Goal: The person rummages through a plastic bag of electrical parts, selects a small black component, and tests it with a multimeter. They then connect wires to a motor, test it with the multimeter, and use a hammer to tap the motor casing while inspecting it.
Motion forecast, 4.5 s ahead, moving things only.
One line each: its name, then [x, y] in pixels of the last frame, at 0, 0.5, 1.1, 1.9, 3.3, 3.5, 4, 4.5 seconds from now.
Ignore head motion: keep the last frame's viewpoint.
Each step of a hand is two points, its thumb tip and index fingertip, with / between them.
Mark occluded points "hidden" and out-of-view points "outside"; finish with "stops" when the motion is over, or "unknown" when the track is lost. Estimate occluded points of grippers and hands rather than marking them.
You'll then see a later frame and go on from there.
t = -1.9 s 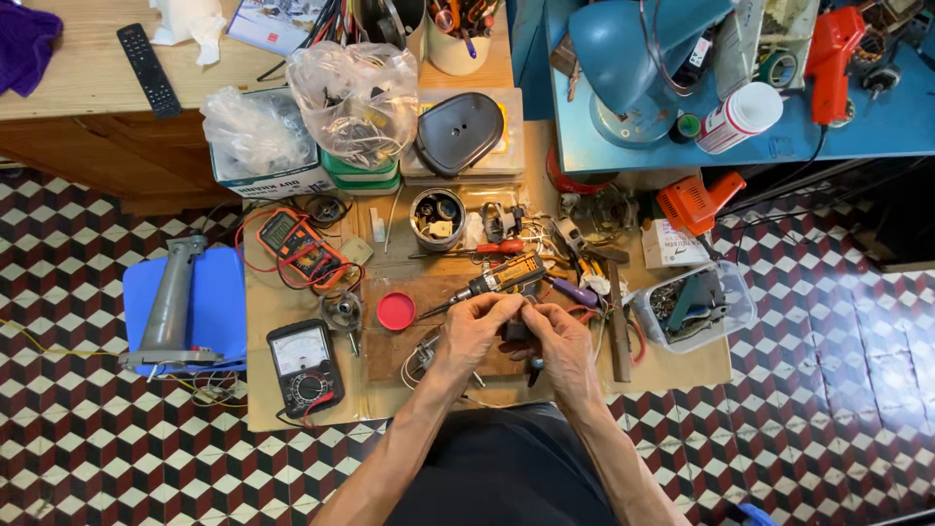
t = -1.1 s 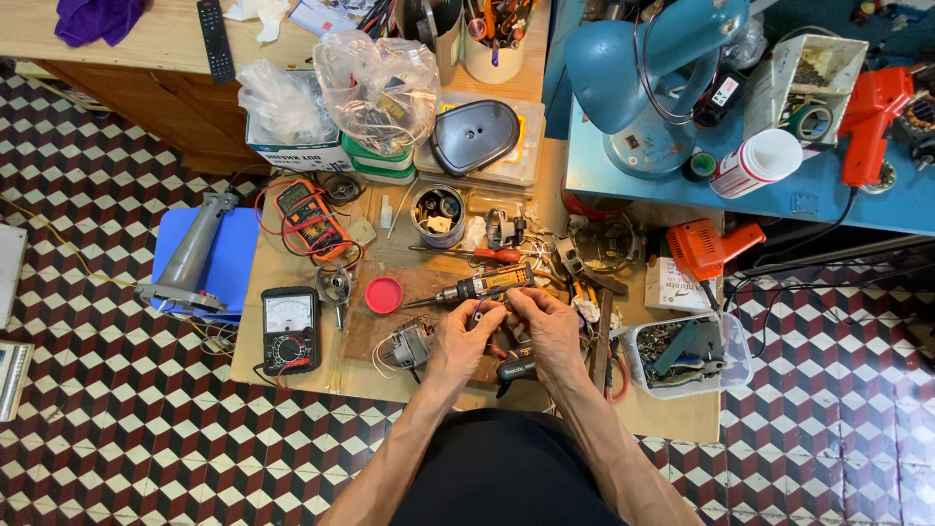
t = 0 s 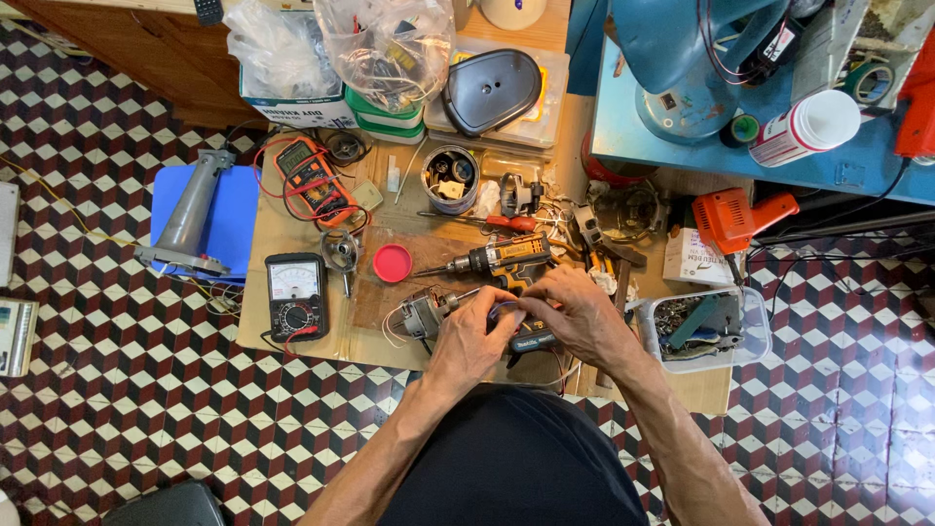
small black capacitor: [495, 314] [489, 343] [468, 354] [444, 366] [365, 352] hidden hidden hidden
left hand: [514, 314]/[508, 308] [513, 328]/[522, 344] [515, 368]/[516, 369] [436, 341]/[458, 335] [381, 347]/[384, 337] [399, 336]/[406, 318] [397, 323]/[397, 318] [403, 327]/[403, 323]
right hand: [523, 305]/[524, 297] [559, 297]/[552, 298] [540, 359]/[525, 348] [512, 330]/[505, 328] [406, 344]/[410, 339] [408, 337]/[408, 331] [436, 312]/[442, 306] [414, 337]/[420, 314]

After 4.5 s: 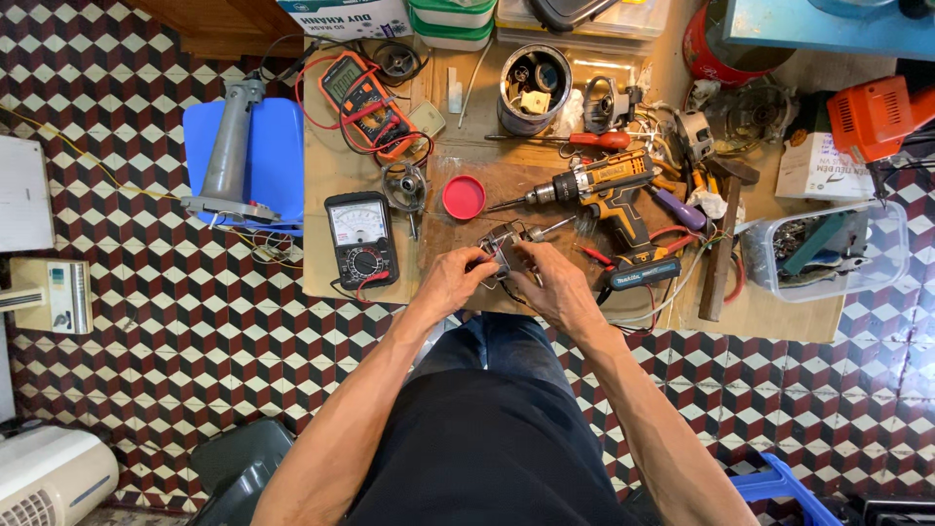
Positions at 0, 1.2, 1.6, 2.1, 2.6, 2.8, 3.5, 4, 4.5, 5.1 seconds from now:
right hand: [515, 276]/[519, 251] [514, 262]/[515, 256] [511, 264]/[511, 257] [505, 265]/[503, 258] [507, 263]/[501, 273] [514, 272]/[515, 266] [505, 270]/[506, 262] [499, 274]/[501, 257] [503, 256]/[502, 267] [503, 261]/[506, 259]

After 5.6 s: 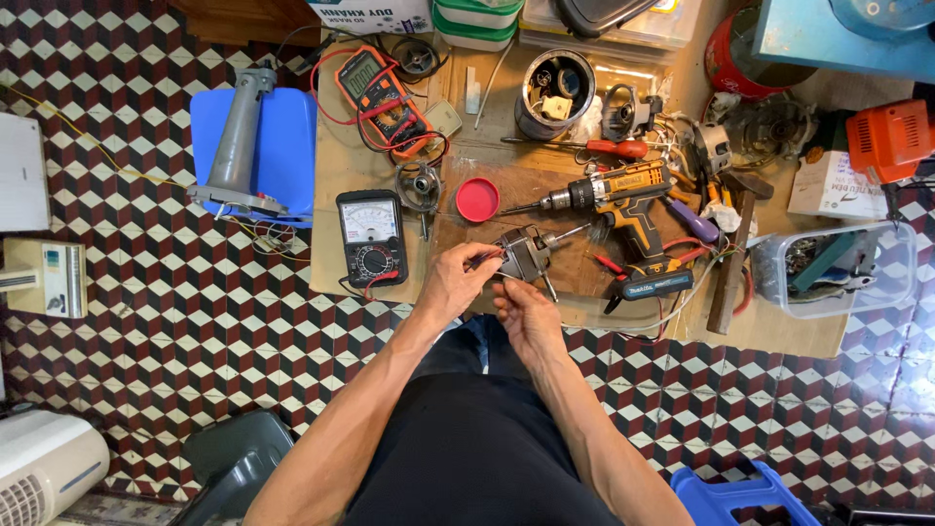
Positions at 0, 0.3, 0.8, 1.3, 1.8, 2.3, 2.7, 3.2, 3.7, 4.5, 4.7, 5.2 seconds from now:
small black capacitor: [473, 263] [473, 275] [474, 295] [489, 298] hidden hidden hidden hidden hidden hidden hidden hidden
left hand: [494, 265]/[494, 251] [480, 271]/[488, 242] [475, 272]/[474, 266] [495, 278]/[501, 263] [511, 268]/[517, 251] [512, 270]/[524, 253] [514, 266]/[517, 254] [514, 271]/[521, 259] [517, 272]/[516, 264] stops
right hand: [511, 280]/[502, 281] [509, 281]/[497, 294] [506, 283]/[497, 285] [519, 289]/[543, 265] [524, 267]/[526, 257] [530, 269]/[530, 256] [531, 271]/[532, 251] [529, 274]/[531, 260] [531, 272]/[537, 272] [525, 280]/[530, 261] [526, 282]/[527, 266] [528, 275]/[529, 274]

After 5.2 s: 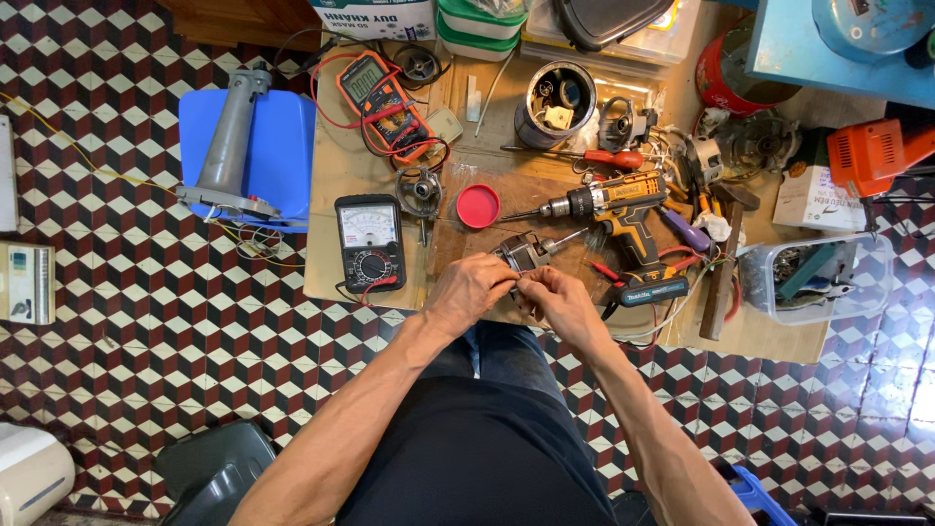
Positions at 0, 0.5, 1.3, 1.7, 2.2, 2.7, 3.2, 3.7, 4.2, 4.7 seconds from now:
small metal electric motor with wires: [523, 259] [523, 259] [522, 258] [518, 265] [513, 263] [563, 261] [742, 240] [875, 200] [880, 175] [875, 168]
small black capacitor: hidden hidden hidden hidden [466, 291] [510, 276] [639, 248] [766, 230] [770, 206] [767, 199]
left hand: [511, 284]/[512, 276] [510, 284]/[512, 273] [508, 284]/[508, 274] [462, 255]/[460, 251] [457, 257]/[468, 258] [505, 241]/[520, 241] [641, 196]/[665, 187] [824, 184]/[789, 151] [821, 159]/[790, 130] [821, 153]/[784, 127]
right hand: [524, 284]/[525, 283] [525, 292]/[524, 279] [521, 278]/[520, 276] [553, 248]/[556, 262] [527, 237]/[531, 254] [559, 265]/[586, 258] [706, 273]/[840, 236] [811, 240]/outside [814, 216]/outside [806, 209]/outside

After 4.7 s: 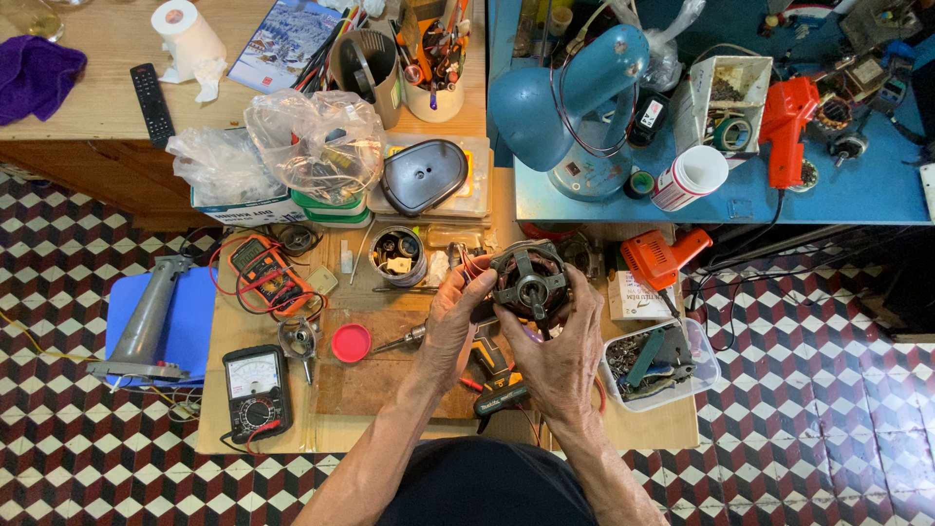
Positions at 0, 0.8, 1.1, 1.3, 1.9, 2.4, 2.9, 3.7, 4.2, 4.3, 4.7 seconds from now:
small black capacitor: [482, 310] [482, 320] [482, 321] [482, 324] [480, 324] [481, 324] [478, 324] stops
right hand: [498, 314]/[572, 265] [498, 320]/[559, 268] [498, 320]/[555, 266] [496, 321]/[553, 264] [496, 320]/[556, 265] [499, 320]/[562, 265] [499, 327]/[554, 267] stops

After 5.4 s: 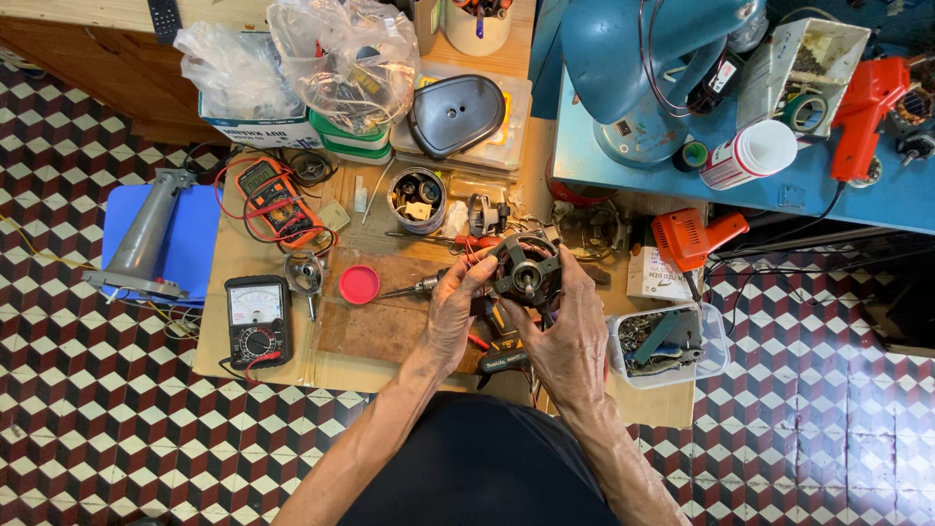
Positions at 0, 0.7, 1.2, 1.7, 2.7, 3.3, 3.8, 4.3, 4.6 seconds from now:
small metal electric motor with wires: [526, 269] [517, 276] [503, 292] [445, 328] [418, 335] [408, 342] stops
small black capacitor: [478, 305] [470, 312] [428, 331] [372, 334] [373, 318] stops
wooden-handled hammer: hidden hidden [565, 324] [565, 324] [565, 324] [565, 324] [579, 327] [595, 340] [556, 390]
left hand: [487, 261]/[497, 257] [477, 273]/[486, 263] [415, 295]/[434, 287] [370, 306]/[379, 298] [391, 349]/[402, 364] [405, 343]/[400, 344] [415, 372]/[377, 332] stops
right hand: [501, 304]/[567, 246] [492, 310]/[557, 246] [502, 306]/[526, 279] [454, 332]/[459, 325] [420, 349]/[424, 345] [463, 402]/[473, 392] [572, 335]/[596, 318] [591, 337]/[602, 322] [548, 385]/[557, 380]

